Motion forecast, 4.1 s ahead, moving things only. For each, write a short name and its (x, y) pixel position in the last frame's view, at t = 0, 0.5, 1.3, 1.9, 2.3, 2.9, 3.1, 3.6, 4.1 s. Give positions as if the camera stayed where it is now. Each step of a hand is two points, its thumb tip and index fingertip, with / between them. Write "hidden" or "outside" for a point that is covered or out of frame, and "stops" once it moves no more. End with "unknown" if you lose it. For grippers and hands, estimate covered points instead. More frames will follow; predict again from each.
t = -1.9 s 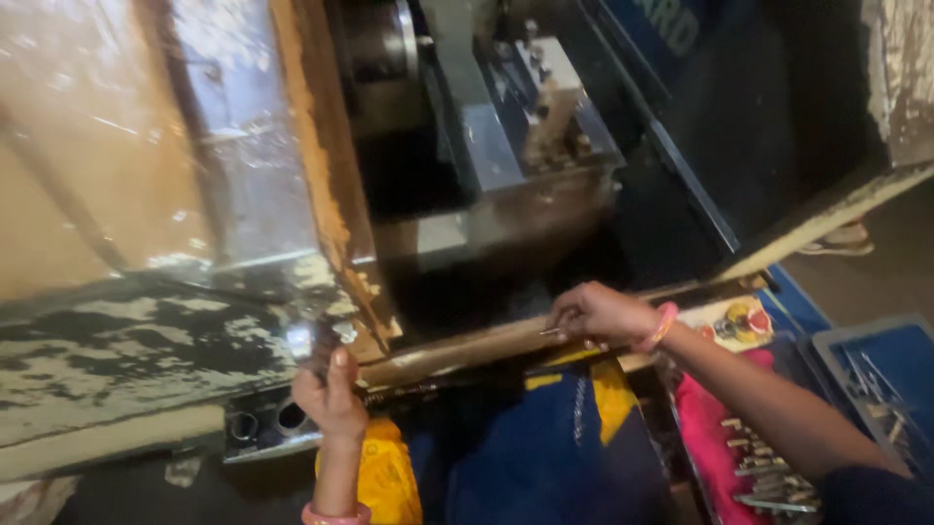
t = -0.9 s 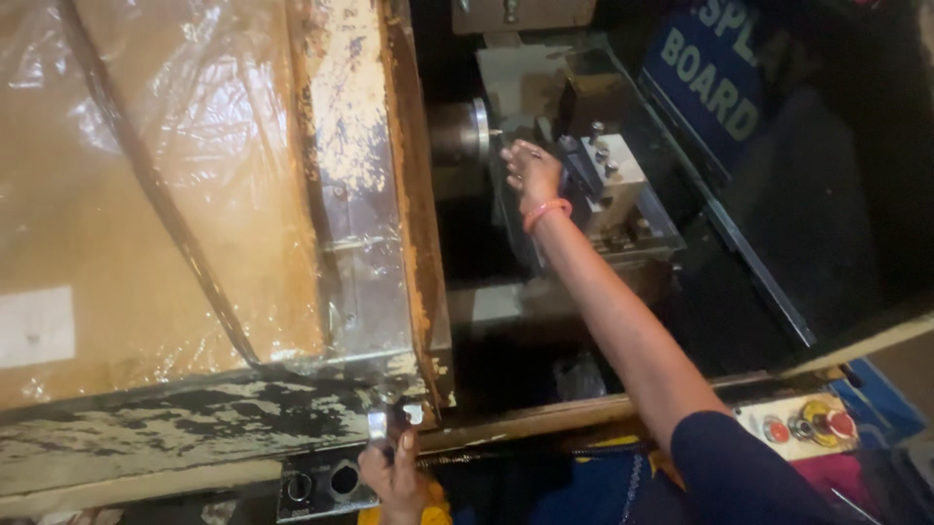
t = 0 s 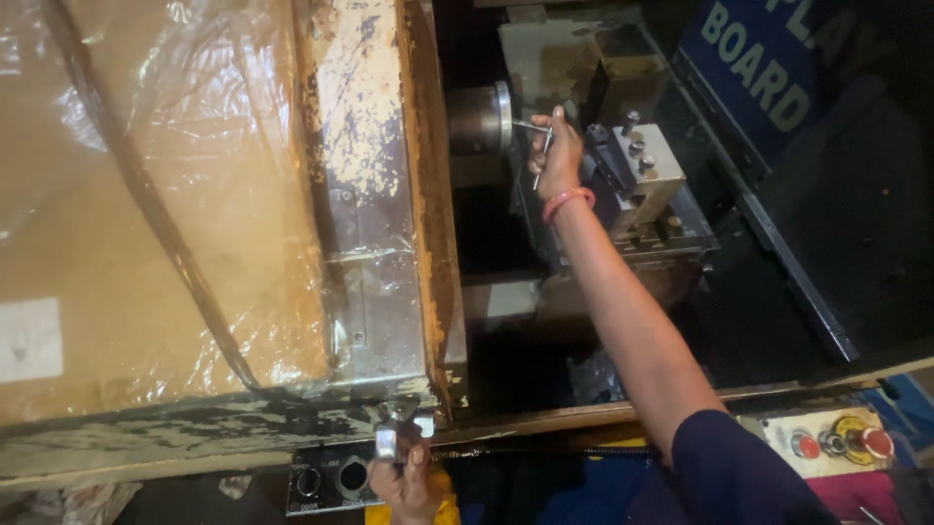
slim metal pin: (533, 127) (528, 115) (513, 114) hidden hidden hidden hidden hidden (531, 123)
left hand: (414, 448)/(420, 448) (416, 455)/(412, 446) (417, 448)/(413, 439) (441, 452)/(432, 438) (322, 499)/(303, 509) (319, 492)/(307, 489) (313, 489)/(303, 483) (316, 505)/(300, 487) (442, 440)/(423, 410)
right hand: (559, 111)/(538, 124) (550, 94)/(541, 111) (531, 97)/(519, 126) (524, 96)/(518, 114) (522, 112)/(514, 131) (493, 111)/(488, 136) (496, 113)/(485, 135) (503, 118)/(501, 149) (522, 190)/(532, 201)

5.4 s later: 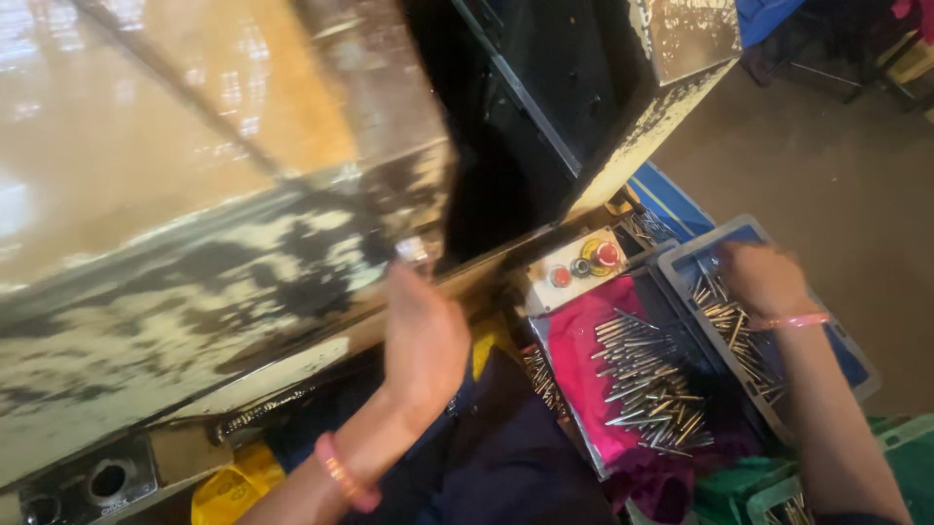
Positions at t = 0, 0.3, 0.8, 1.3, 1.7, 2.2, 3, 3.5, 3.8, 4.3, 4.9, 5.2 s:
sliding machine door with plastic-covered window: (131, 168) (153, 179) (211, 161) (135, 155) stops
left hand: (441, 305)/(413, 267) (500, 238)/(493, 232) (545, 215)/(539, 207) (396, 254)/(407, 232) (23, 226)/outside (7, 252)/outside (16, 252)/outside (20, 252)/outside (19, 252)/outside (10, 257)/outside stops
right hand: (722, 266)/(721, 256) (594, 313)/(566, 271) (579, 307)/(540, 271) (520, 198)/(506, 146) (399, 82)/(383, 52) (416, 64)/(400, 42) (429, 69)/(412, 46) (431, 73)/(419, 48) (429, 75)/(416, 47) (430, 78)/(416, 48) stops

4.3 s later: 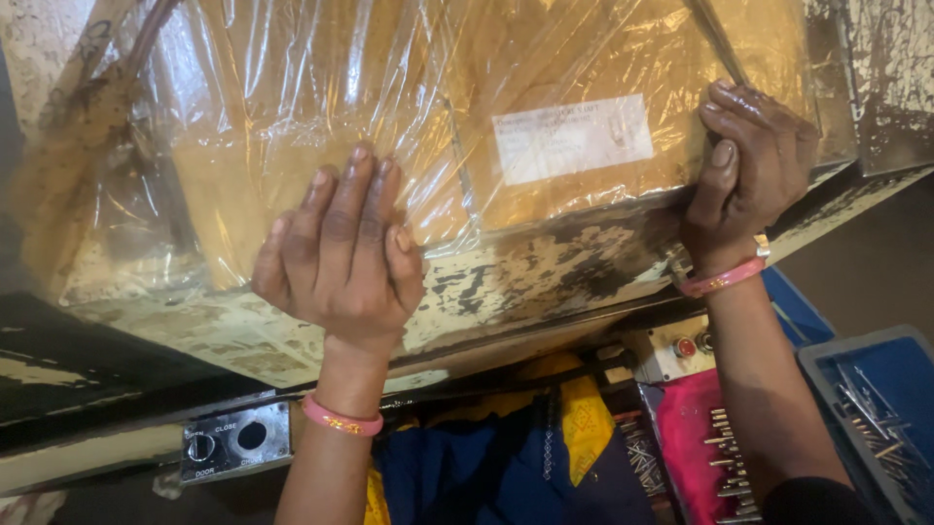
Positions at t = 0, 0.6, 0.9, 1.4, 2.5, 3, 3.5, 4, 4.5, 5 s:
right hand: (724, 142)/(705, 115) (722, 141)/(704, 114) (724, 144)/(705, 115) (728, 146)/(703, 112) (728, 147)/(705, 111) (725, 148)/(702, 110) (726, 148)/(704, 108) (727, 146)/(705, 107) (725, 153)/(715, 113) (697, 150)/(699, 138)

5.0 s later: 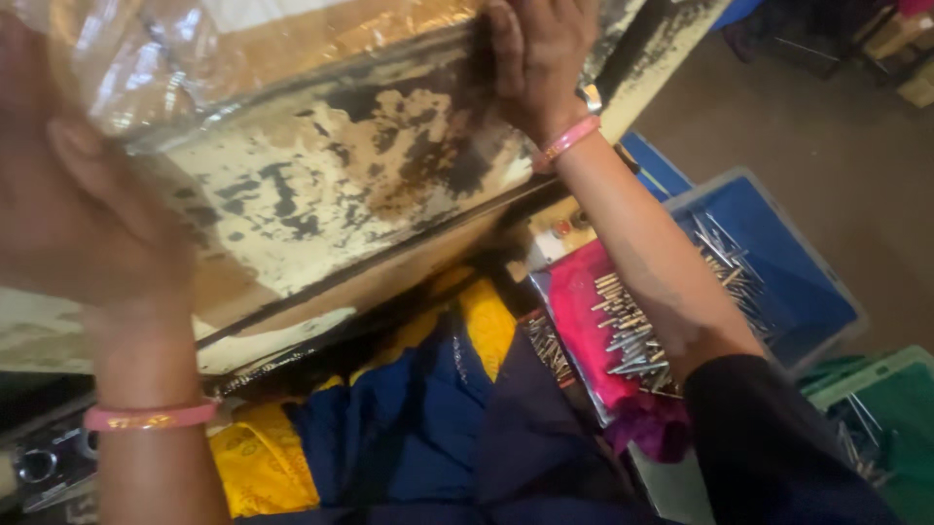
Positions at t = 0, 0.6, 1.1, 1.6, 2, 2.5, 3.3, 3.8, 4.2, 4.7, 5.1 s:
sliding machine door with plastic-covered window: (255, 95) (255, 95) (255, 95) (251, 92) (258, 85) (236, 70) outside outside stops
slim metal pin: hidden hidden hidden hidden hidden hidden outside outside outside (194, 14) (171, 9)
slim metal pin: hidden hidden hidden hidden hidden (635, 214) (377, 165) (257, 44) (236, 14) (253, 8) (214, 2)
left hand: (58, 131)/(38, 42) (106, 158)/(101, 130) (445, 188)/(443, 145) (576, 151)/(564, 145) (585, 150)/(582, 144) (567, 147)/(561, 145) (184, 326)/(198, 340) (176, 353)/(185, 354) (178, 371)/(195, 361) (171, 376)/(178, 366) (168, 386)/(172, 380)
right hand: (503, 6)/outside (496, 66)/(496, 13) (620, 251)/(617, 245) (633, 265)/(631, 262) (631, 266)/(632, 255) (634, 226)/(634, 226) (375, 164)/(368, 158) (236, 49)/(240, 35) (208, 5)/outside (273, 3)/outside outside

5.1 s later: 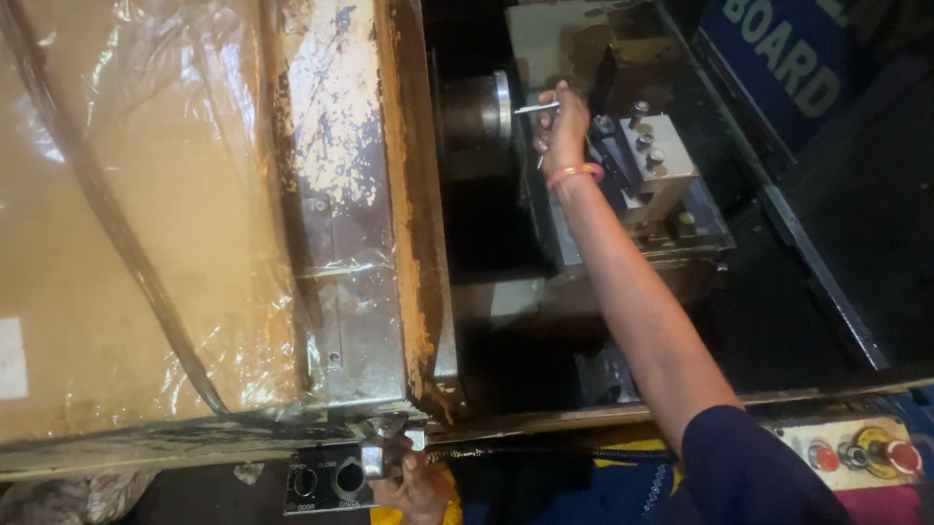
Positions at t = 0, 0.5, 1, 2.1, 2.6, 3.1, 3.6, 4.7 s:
sliding machine door with plastic-covered window: (124, 270) (124, 270) (124, 270) (124, 270) (124, 270) (65, 273) (266, 249) (541, 210)
slim metal pin: (536, 108) (521, 101) hidden hidden hidden (488, 110) hidden hidden
left hand: (408, 456)/(406, 443) (412, 455)/(409, 443) (430, 445)/(419, 428) (279, 491)/(294, 498) (289, 488)/(271, 482) (367, 456)/(360, 426) (405, 402)/(336, 390) (828, 361)/(825, 348)
right hand: (563, 83)/(546, 101) (530, 88)/(519, 109) (523, 97)/(514, 113) (498, 98)/(493, 117) (493, 93)/(494, 120) (491, 123)/(493, 146) (618, 246)/(622, 244) (933, 486)/(898, 413)

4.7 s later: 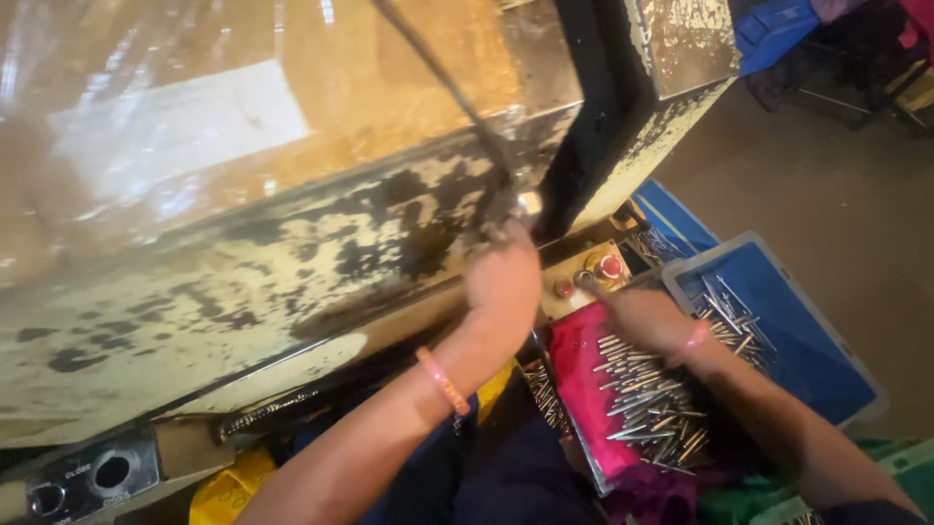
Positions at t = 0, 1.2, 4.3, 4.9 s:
sliding machine door with plastic-covered window: (190, 160) (229, 176) stops
left hand: (510, 247)/(505, 237) (115, 220)/(55, 133) (98, 260)/(81, 208) (105, 235)/(46, 173)
right hand: (613, 322)/(586, 278) (379, 144)/(370, 60) (409, 154)/(423, 124) (413, 149)/(423, 117)

